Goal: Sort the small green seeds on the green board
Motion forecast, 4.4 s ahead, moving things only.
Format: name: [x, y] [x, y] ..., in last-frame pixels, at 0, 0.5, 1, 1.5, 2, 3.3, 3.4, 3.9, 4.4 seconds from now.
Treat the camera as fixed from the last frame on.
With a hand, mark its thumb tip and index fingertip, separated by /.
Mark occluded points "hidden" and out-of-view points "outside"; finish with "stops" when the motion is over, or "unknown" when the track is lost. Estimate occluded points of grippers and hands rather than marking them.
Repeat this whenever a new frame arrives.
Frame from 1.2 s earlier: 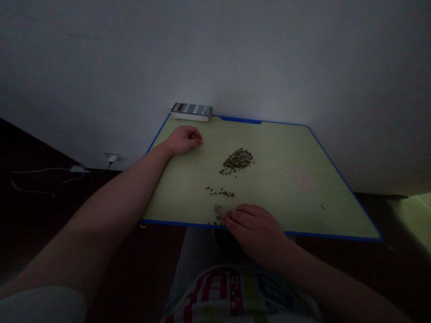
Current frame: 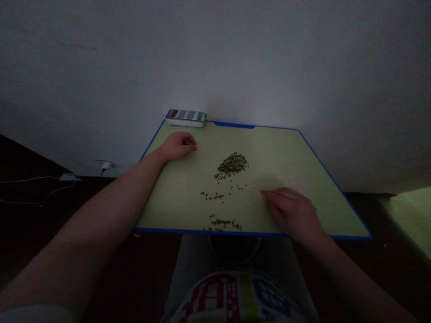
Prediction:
small clear plastic scraper: [256, 190] [259, 171] [233, 199] [253, 193] [250, 188] [243, 209] [248, 205] [237, 201] [226, 210]
right hand: [270, 199]/[260, 193] [269, 173]/[264, 168] [244, 217]/[232, 208] [264, 208]/[251, 198] [259, 202]/[247, 192] [262, 216]/[248, 213] [263, 212]/[251, 208] [252, 204]/[239, 202] [243, 217]/[228, 216]

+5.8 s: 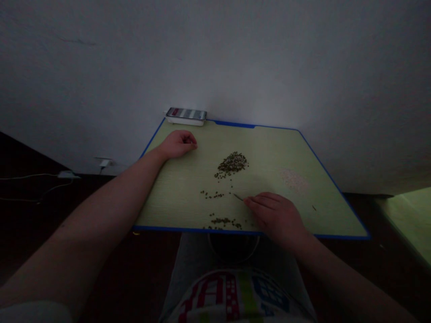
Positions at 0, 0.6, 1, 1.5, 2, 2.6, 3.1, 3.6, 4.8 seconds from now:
small clear plastic scraper: [240, 198] [238, 200] [222, 215] [231, 196] [235, 191] [233, 205] [223, 205] [215, 211] [226, 198]
right hand: [255, 206]/[242, 200] [253, 208]/[241, 204] [238, 224]/[225, 221] [243, 213]/[231, 204] [247, 203]/[235, 195] [248, 217]/[235, 208] [237, 215]/[225, 209] [230, 220]/[216, 217] [238, 209]/[226, 202]

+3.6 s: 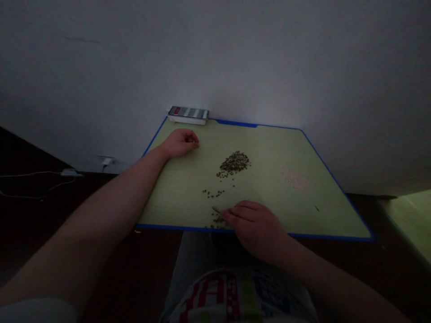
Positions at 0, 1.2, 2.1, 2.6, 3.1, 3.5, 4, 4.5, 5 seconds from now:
small clear plastic scraper: [218, 211] [228, 197] [235, 191] [235, 187] [240, 183] [261, 174] [245, 178] [239, 186] [239, 191]
right hand: [233, 219]/[219, 216] [241, 209]/[229, 202] [247, 204]/[235, 195] [244, 201]/[233, 191] [247, 197]/[237, 188] [267, 184]/[260, 180] [257, 185]/[244, 180] [254, 190]/[241, 190] [256, 195]/[242, 193]

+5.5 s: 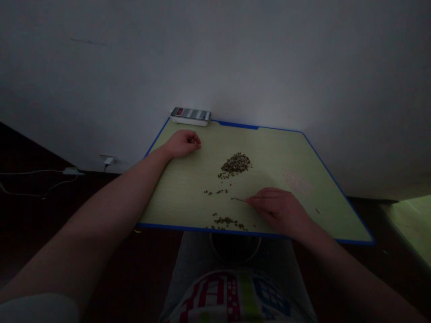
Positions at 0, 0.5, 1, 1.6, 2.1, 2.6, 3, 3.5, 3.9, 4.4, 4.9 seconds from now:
small clear plastic scraper: [240, 199] [230, 210] [233, 193] [226, 191] [233, 187] [233, 182] [269, 175] [237, 185] [231, 192] [229, 191] [234, 201]
right hand: [257, 203]/[243, 202] [245, 218]/[232, 215] [246, 206]/[233, 198] [236, 207]/[225, 197] [241, 201]/[231, 191] [239, 194]/[230, 185] [272, 185]/[266, 183] [248, 193]/[236, 188] [245, 200]/[231, 198] [245, 196]/[232, 195] [248, 209]/[235, 206]

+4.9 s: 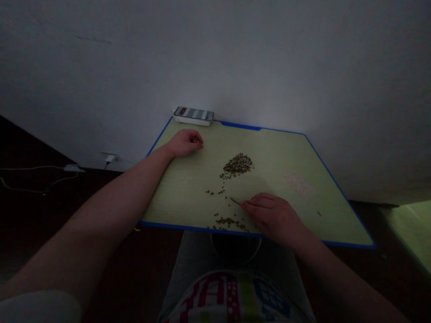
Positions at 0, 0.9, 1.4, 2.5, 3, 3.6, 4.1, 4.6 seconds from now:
small clear plastic scraper: [236, 202] [229, 198] [224, 214] [227, 194] [231, 186] [242, 188] [265, 176] [285, 169]
right hand: [250, 210]/[237, 207] [244, 204]/[230, 203] [239, 224]/[226, 221] [236, 207]/[225, 197] [236, 200]/[227, 190] [249, 203]/[238, 191] [265, 186]/[260, 182] [294, 178]/[288, 171]

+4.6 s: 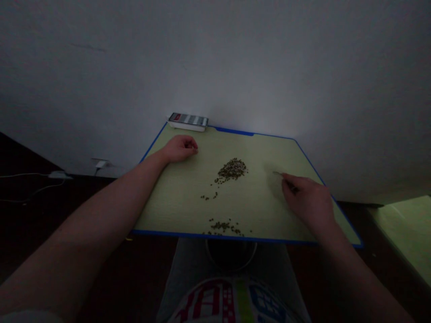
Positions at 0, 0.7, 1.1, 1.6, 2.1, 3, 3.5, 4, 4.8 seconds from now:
small clear plastic scraper: [277, 173] [269, 170] [280, 161] [224, 180] [220, 189] [217, 192] [216, 193] [220, 189] [213, 191]
right hand: [286, 181]/[280, 175] [275, 178]/[270, 178] [287, 169]/[284, 161] [235, 184]/[225, 179] [229, 189]/[221, 184] [226, 191]/[218, 187] [226, 194]/[218, 189] [229, 192]/[222, 186] [222, 192]/[215, 187]

